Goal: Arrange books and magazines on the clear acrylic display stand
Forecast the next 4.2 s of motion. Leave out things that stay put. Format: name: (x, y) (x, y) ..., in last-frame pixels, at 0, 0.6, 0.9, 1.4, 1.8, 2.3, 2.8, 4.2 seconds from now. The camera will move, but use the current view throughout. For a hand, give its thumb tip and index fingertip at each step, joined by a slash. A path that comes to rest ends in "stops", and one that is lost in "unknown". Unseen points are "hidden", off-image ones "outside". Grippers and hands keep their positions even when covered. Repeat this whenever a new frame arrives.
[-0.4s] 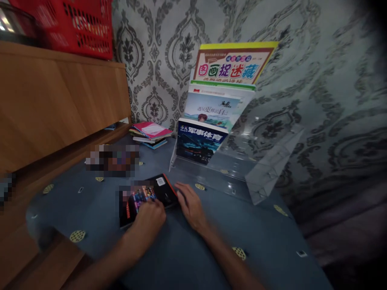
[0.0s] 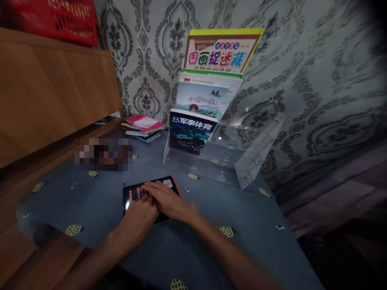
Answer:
red and black book with Great Wall cover: (151, 199) (151, 204) (149, 205) (151, 205) (153, 204) (151, 204) (150, 204) (157, 206)
left hand: (153, 210)/(156, 209) (148, 199)/(146, 187) (140, 197)/(139, 187) (140, 197)/(141, 185) (139, 191)/(142, 185) (146, 189)/(143, 184) (152, 190)/(147, 187) (158, 210)/(161, 207)
right hand: (153, 197)/(142, 188) (169, 190)/(169, 178) (172, 194)/(172, 181) (154, 222)/(160, 199) (127, 251)/(129, 219) (168, 235)/(169, 208) (168, 235)/(169, 209) (168, 211)/(164, 197)

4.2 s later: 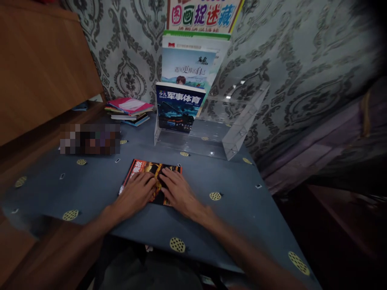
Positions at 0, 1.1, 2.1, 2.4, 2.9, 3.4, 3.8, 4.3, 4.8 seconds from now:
left hand: (153, 186)/(157, 184) (137, 169)/(139, 164) (134, 163)/(139, 155) (134, 158)/(137, 152) (133, 157)/(138, 159) (138, 165)/(139, 159) (139, 167)/(140, 160) (153, 180)/(155, 169) (161, 189)/(163, 176)
right hand: (163, 186)/(158, 175) (167, 179)/(168, 167) (163, 180)/(161, 168) (135, 178)/(132, 168) (126, 201)/(118, 192) (118, 221)/(117, 196) (145, 221)/(146, 191) (164, 206)/(162, 187) (172, 174)/(170, 163)

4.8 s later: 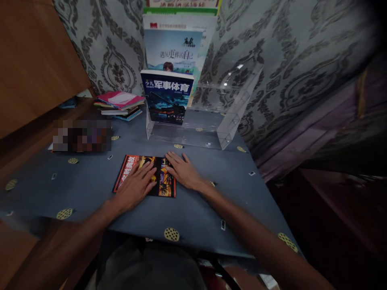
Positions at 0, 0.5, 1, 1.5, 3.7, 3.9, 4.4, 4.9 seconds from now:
red and black book with Great Wall cover: (147, 176) (148, 182) (147, 180) (147, 184) (147, 166) (151, 151) (160, 126) (162, 114)
left hand: (155, 182)/(157, 170) (134, 168)/(136, 161) (131, 166)/(133, 160) (130, 165)/(132, 159) (130, 141)/(137, 144) (135, 127)/(142, 128) (146, 95)/(152, 101) (152, 91)/(154, 96)
right hand: (166, 167)/(164, 156) (168, 194)/(169, 187) (130, 211)/(125, 191) (141, 163)/(141, 153) (162, 158)/(158, 158) (166, 145)/(167, 150) (176, 120)/(178, 128) (177, 113)/(181, 122)

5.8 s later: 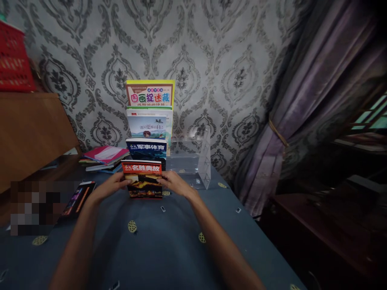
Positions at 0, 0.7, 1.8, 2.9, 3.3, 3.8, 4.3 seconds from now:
red and black book with Great Wall cover: (144, 179) (146, 174) (151, 158) (154, 148) (152, 155) (149, 153) (149, 154)
left hand: (134, 182)/(135, 176) (136, 178)/(134, 176) (136, 160)/(136, 157) (138, 147)/(133, 129) (136, 145)/(138, 134) (133, 149)/(132, 148) (133, 152)/(134, 152)
right hand: (156, 180)/(150, 180) (160, 175)/(154, 175) (169, 157)/(165, 158) (170, 150)/(167, 149) (167, 155)/(164, 154) (166, 159)/(165, 163) (166, 160)/(165, 157)

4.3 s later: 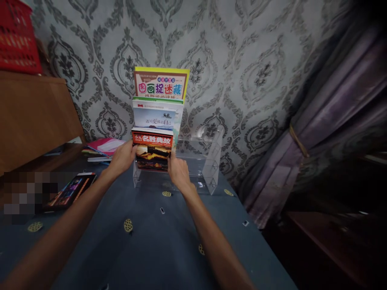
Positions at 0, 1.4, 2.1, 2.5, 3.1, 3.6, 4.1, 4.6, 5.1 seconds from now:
black book with orange edge and colorful thumbnails: (59, 193) (59, 193) (59, 193) (59, 193) (57, 193) (80, 219) (123, 225) stops
left hand: (136, 146)/(137, 147) (122, 174)/(127, 170) (121, 181)/(127, 179) (120, 181)/(126, 179) (77, 195)/(75, 184) (96, 220)/(98, 205) (149, 226)/(144, 220) (109, 210)/(113, 200) (106, 210)/(111, 199)
right hand: (171, 159)/(170, 155) (171, 163)/(173, 155) (151, 198)/(147, 198) (151, 199)/(147, 198) (151, 202)/(145, 205) (150, 206)/(144, 208) (148, 202)/(142, 201) (139, 218)/(133, 211) (110, 225)/(112, 206)

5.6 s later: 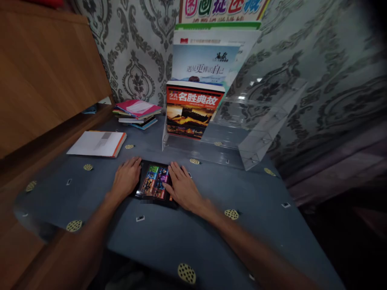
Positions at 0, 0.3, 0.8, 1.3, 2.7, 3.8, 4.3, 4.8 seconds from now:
left hand: (139, 166)/(142, 159) (139, 166)/(141, 158) (157, 185)/(160, 174) (145, 198)/(148, 175) (153, 204)/(149, 189) (150, 198)/(155, 189) (177, 196)/(183, 189) (175, 173)/(179, 168)
right hand: (162, 182)/(166, 167) (166, 187)/(171, 171) (166, 189)/(171, 171) (166, 217)/(164, 178) (170, 199)/(168, 189) (178, 165)/(172, 164) (185, 160)/(175, 161) (183, 166)/(174, 162)

